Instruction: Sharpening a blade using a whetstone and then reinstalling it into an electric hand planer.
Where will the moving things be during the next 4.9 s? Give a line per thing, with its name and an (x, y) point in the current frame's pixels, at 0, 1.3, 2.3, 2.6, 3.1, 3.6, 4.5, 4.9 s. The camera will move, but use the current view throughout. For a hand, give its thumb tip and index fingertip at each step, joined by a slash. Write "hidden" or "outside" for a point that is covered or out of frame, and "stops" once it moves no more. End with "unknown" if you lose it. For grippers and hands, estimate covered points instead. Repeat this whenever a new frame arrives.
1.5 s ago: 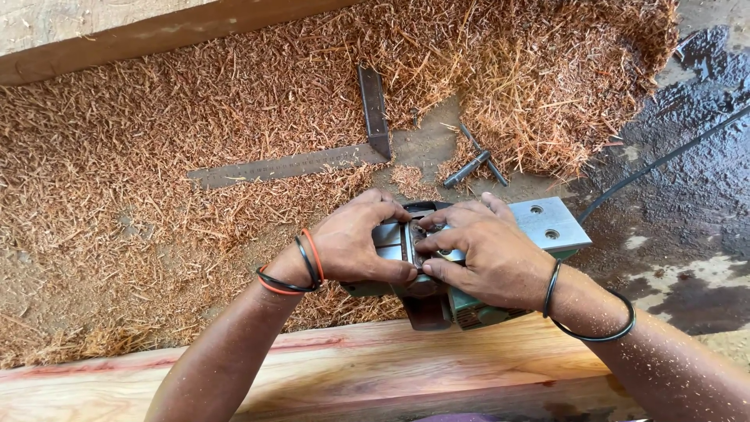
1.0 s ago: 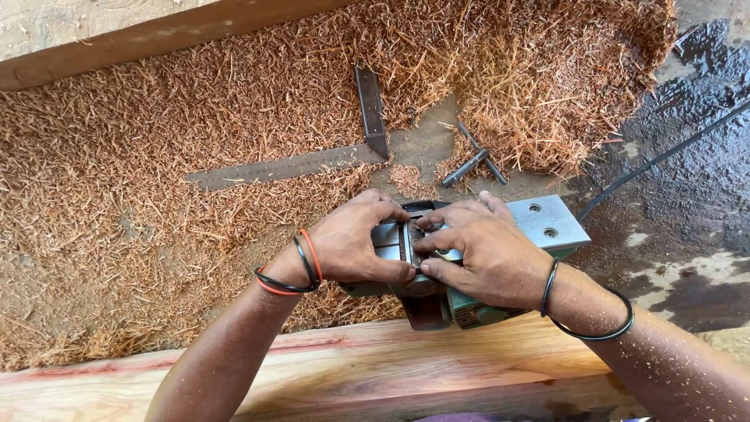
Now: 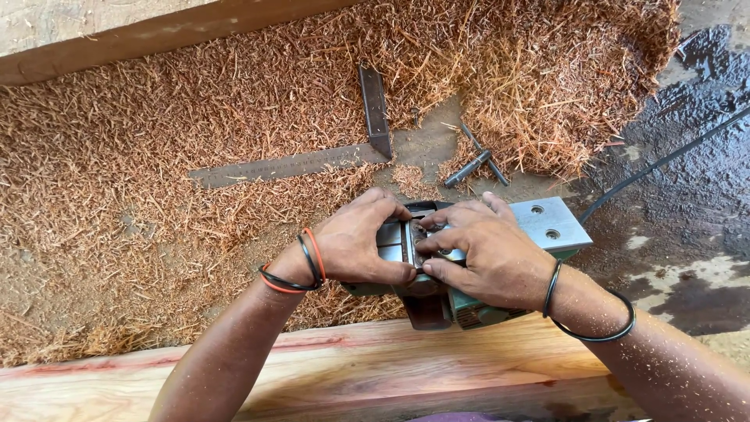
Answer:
left hand: (407, 276)/(404, 218) (393, 300)/(412, 264) (399, 296)/(412, 265) (400, 296)/(413, 266) (399, 295)/(415, 264) (400, 294)/(409, 258) (399, 294)/(402, 255) (400, 294)/(402, 256)
right hand: (431, 271)/(418, 252) (435, 271)/(414, 249) (421, 222)/(421, 216) (422, 222)/(430, 215) (419, 223)/(426, 214) (426, 243)/(422, 235) (427, 257)/(428, 244) (427, 260)/(425, 246)

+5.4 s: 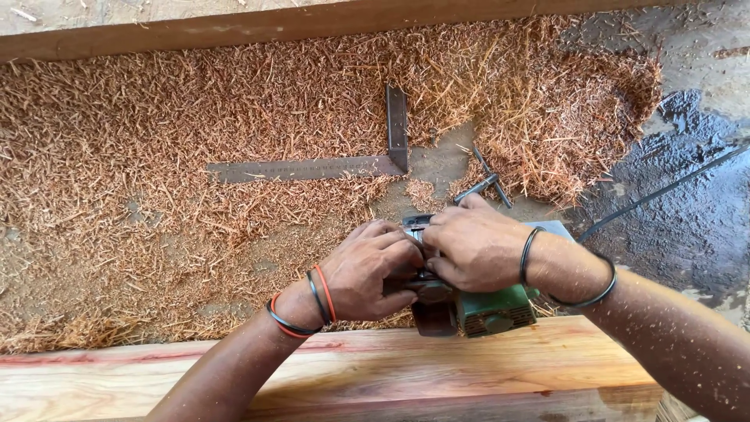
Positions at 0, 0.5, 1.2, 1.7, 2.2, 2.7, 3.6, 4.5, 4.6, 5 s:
green electric hand planer: (466, 275) (463, 273) (461, 275) (469, 282) (470, 274) (458, 263) (452, 279) (458, 271) stops
small dark blade bolt: hidden hidden hidden (446, 171) (463, 194) (483, 222) hidden (428, 248) stops
left hand: (411, 300)/(415, 264) (411, 300)/(416, 265) (410, 303)/(418, 270) (411, 311)/(418, 272) (425, 236)/(416, 231) (425, 229)/(412, 221) (389, 232)/(384, 205) (411, 303)/(420, 271) stops
right hand: (432, 266)/(433, 254) (439, 139)/(433, 129) (453, 147)/(441, 137) (453, 172)/(456, 166) (489, 206)/(486, 197) (488, 229)/(479, 215) (538, 367)/(548, 367) (441, 253)/(433, 244) (439, 254)/(431, 246) (433, 251)/(437, 243)

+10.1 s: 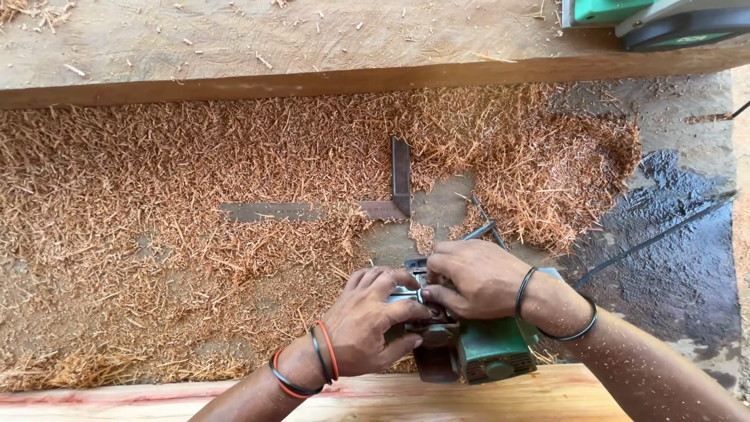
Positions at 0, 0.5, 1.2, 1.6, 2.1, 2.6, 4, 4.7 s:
right hand: (431, 295)/(436, 279) (430, 293)/(435, 280) (435, 296)/(432, 278) (437, 291)/(435, 276) (432, 280)/(428, 274) (427, 276)/(433, 272) (437, 313)/(442, 301) (437, 308)/(443, 299)

